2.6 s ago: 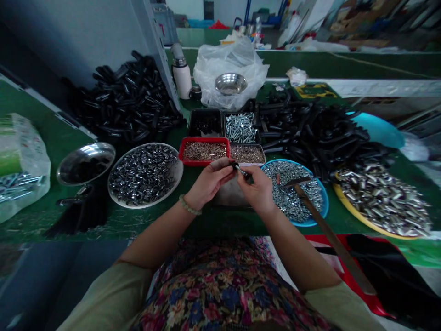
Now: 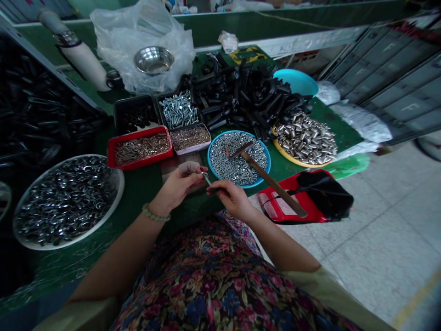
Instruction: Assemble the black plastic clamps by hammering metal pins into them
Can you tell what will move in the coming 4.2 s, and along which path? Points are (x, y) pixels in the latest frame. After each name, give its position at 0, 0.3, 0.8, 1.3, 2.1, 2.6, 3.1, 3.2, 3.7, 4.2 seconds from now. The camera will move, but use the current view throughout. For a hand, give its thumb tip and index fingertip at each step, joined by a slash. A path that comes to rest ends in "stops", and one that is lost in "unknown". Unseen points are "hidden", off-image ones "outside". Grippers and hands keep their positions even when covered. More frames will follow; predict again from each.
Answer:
silver bolt: (207, 180) (215, 187) (237, 187) (238, 180) (184, 175) (178, 174) (189, 168) (181, 171) (184, 181) hidden
small black plastic sleeve: (212, 188) (219, 192) (240, 190) (240, 182) (195, 179) (185, 178) (194, 174) (187, 179) (188, 188) (191, 197)
dark metal washer: (203, 172) (213, 184) (238, 188) (238, 180) (191, 177) (182, 176) (192, 172) (184, 176) hidden hidden
small silver barrel nut: hidden hidden hidden (225, 161) (173, 174) (175, 172) (186, 164) (178, 167) (182, 177) hidden
black plastic clamp lever: hidden hidden hidden hidden hidden hidden (54, 128) (101, 143) (155, 176) (175, 187)
left hand: (205, 176)/(200, 173) (215, 189)/(211, 185) (229, 180)/(230, 170) (225, 165)/(227, 166) (168, 177)/(176, 179) (124, 158)/(143, 159) (83, 115)/(74, 105) (98, 123)/(91, 117) (157, 173)/(154, 166) (185, 195)/(184, 179)
right hand: (217, 192)/(209, 188) (223, 196)/(212, 179) (245, 190)/(243, 184) (242, 184)/(242, 178) (191, 185)/(190, 174) (185, 178)/(187, 173) (194, 176)/(194, 171) (190, 181)/(185, 175) (196, 191)/(179, 186) (195, 200)/(186, 196)

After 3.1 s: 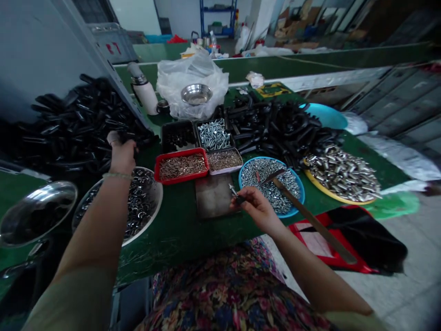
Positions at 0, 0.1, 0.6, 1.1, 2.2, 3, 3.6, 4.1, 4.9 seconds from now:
wooden-handled hammer: (303, 210) (303, 210) (303, 210) (303, 210) (303, 210) (303, 210) (294, 200) (268, 204) (301, 205)
silver bolt: (234, 193) (227, 195) (228, 205) hidden hidden hidden hidden hidden hidden
small black plastic sleeve: (239, 200) (232, 203) (232, 212) (237, 222) hidden hidden hidden hidden hidden
small silver barrel nut: (232, 188) (225, 190) (227, 200) hidden hidden hidden hidden hidden hidden
black plastic clamp lever: (131, 147) (161, 162) (204, 196) (222, 210) (215, 200) (216, 197) (217, 197) (217, 195) (211, 187)
left hand: (153, 139)/(147, 130) (165, 147)/(159, 141) (208, 194)/(202, 187) (233, 219)/(229, 203) (217, 204)/(222, 190) (219, 205)/(216, 188) (219, 205)/(216, 190) (219, 205)/(215, 189) (203, 178)/(213, 176)
right hand: (240, 202)/(239, 196) (235, 205)/(231, 199) (239, 217)/(225, 209) (240, 226)/(233, 220) (196, 162)/(196, 163) (224, 186)/(222, 188) (274, 189)/(276, 181) (251, 191)/(247, 184) (305, 177)/(303, 175)

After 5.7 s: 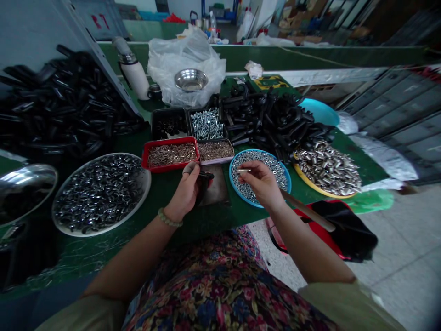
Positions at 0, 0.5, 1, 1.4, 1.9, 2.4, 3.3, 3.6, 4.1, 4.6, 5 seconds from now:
black plastic clamp lever: (203, 182) (198, 180) (197, 179) (198, 180) (217, 181) (206, 184) (202, 199) (201, 207) (205, 213) (198, 198) (195, 198)
silver metal cylinder: (243, 171) (212, 175) (217, 167) (208, 175) (213, 168) (199, 169) (203, 171) (209, 174) (211, 180) (214, 185) (215, 189)
curved black plastic clamp body: hidden hidden hidden hidden hidden hidden (231, 196) (239, 204) (227, 210) (199, 179) (202, 180)
left hand: (202, 166)/(200, 163) (211, 183)/(199, 159) (210, 181)/(198, 156) (209, 181)/(200, 156) (216, 174)/(215, 172) (211, 176)/(206, 173) (208, 175)/(208, 176) (213, 183)/(213, 180) (217, 186)/(213, 188) (203, 200)/(210, 191) (179, 146)/(181, 145)
right hand: (241, 174)/(244, 168) (210, 175)/(212, 172) (212, 172)/(216, 163) (205, 171)/(212, 173) (223, 168)/(220, 162) (293, 153)/(284, 156) (225, 168)/(225, 179) (220, 168)/(222, 184) (219, 175)/(220, 190) (189, 150)/(189, 150) (193, 149)/(190, 150)

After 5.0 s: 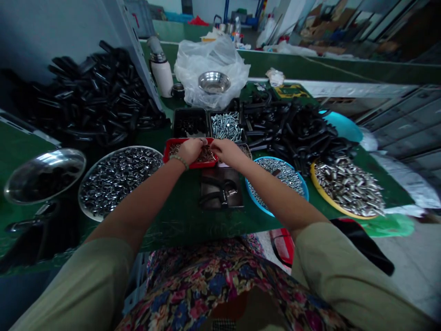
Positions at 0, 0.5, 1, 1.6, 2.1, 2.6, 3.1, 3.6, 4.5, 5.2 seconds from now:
wooden-handled hammer: (293, 197) (293, 197) (293, 197) (293, 210) (267, 208) (301, 208) (262, 206) (309, 205) stops
black plastic clamp lever: (212, 199) (212, 199) (217, 199) (220, 198) (219, 195) (218, 197) (217, 195) (225, 197) (231, 208) (232, 208)
silver metal cylinder: (232, 193) (232, 193) (234, 191) (235, 190) (235, 188) (233, 189) (234, 188) (244, 178) (227, 183) (227, 184)
curved black plastic clamp body: (219, 182) (219, 182) (225, 184) (227, 183) (225, 182) (221, 180) (221, 181) (226, 181) (222, 189) (223, 192)
small copper pin: (212, 148) (238, 185) (236, 188) hidden hidden hidden hidden hidden hidden hidden
left hand: (200, 146)/(201, 145) (206, 147)/(208, 147) (221, 182)/(225, 171) (225, 193)/(228, 188) (220, 197)/(223, 180) (220, 198)/(227, 188) (220, 195)/(215, 170) (227, 189)/(230, 188) (221, 204)/(223, 194) (224, 195)/(222, 187)
right hand: (215, 151)/(211, 151) (238, 183)/(237, 186) (236, 190)/(236, 189) (273, 192)/(269, 185) (245, 191)/(239, 181) (286, 193)/(288, 184) (239, 192)/(232, 182) (284, 187)/(281, 178) (240, 184)/(240, 184) (253, 174)/(253, 174)

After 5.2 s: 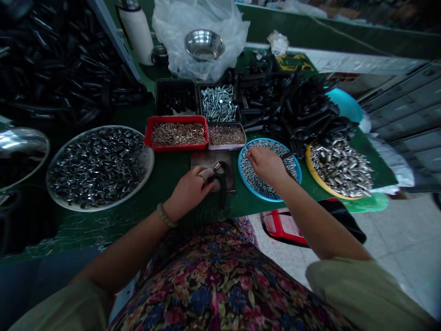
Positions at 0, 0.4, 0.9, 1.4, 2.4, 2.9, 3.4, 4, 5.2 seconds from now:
wooden-handled hammer: (300, 185) (300, 185) (300, 185) (300, 185) (300, 185) (303, 189) (257, 185) (267, 195) (276, 198)
left hand: (213, 178)/(212, 170) (227, 129)/(225, 130) (219, 146)/(221, 148) (215, 172)/(214, 172) (216, 174)/(213, 173) (215, 184)/(217, 176) (213, 184)/(216, 177) (209, 167)/(208, 159) (223, 128)/(223, 130)
right hand: (246, 156)/(246, 155) (232, 131)/(231, 132) (233, 142)/(229, 143) (220, 160)/(220, 161) (272, 164)/(267, 157) (289, 180)/(290, 170) (245, 175)/(240, 159) (247, 183)/(241, 163) (265, 183)/(262, 170)

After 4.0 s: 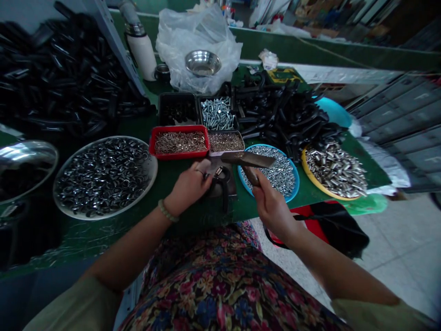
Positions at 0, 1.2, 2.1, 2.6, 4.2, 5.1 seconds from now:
wooden-handled hammer: (266, 195) (276, 200) (273, 200) (272, 201) (298, 200) (298, 200)
black plastic clamp lever: (225, 194) (226, 194) (225, 192) (224, 193) (227, 187) (238, 187)
silver metal cylinder: (218, 172) (221, 171) (221, 169) (217, 171) (222, 169) (226, 161)
curved black plastic clamp body: (214, 178) (216, 178) (220, 176) (218, 176) (216, 175) (224, 179)
left hand: (211, 172)/(209, 165) (222, 136)/(222, 138) (221, 177)/(222, 177) (222, 179)/(218, 179) unknown
right hand: (247, 186)/(241, 167) (263, 185)/(260, 173) (260, 187)/(255, 177) (259, 189)/(254, 178) unknown

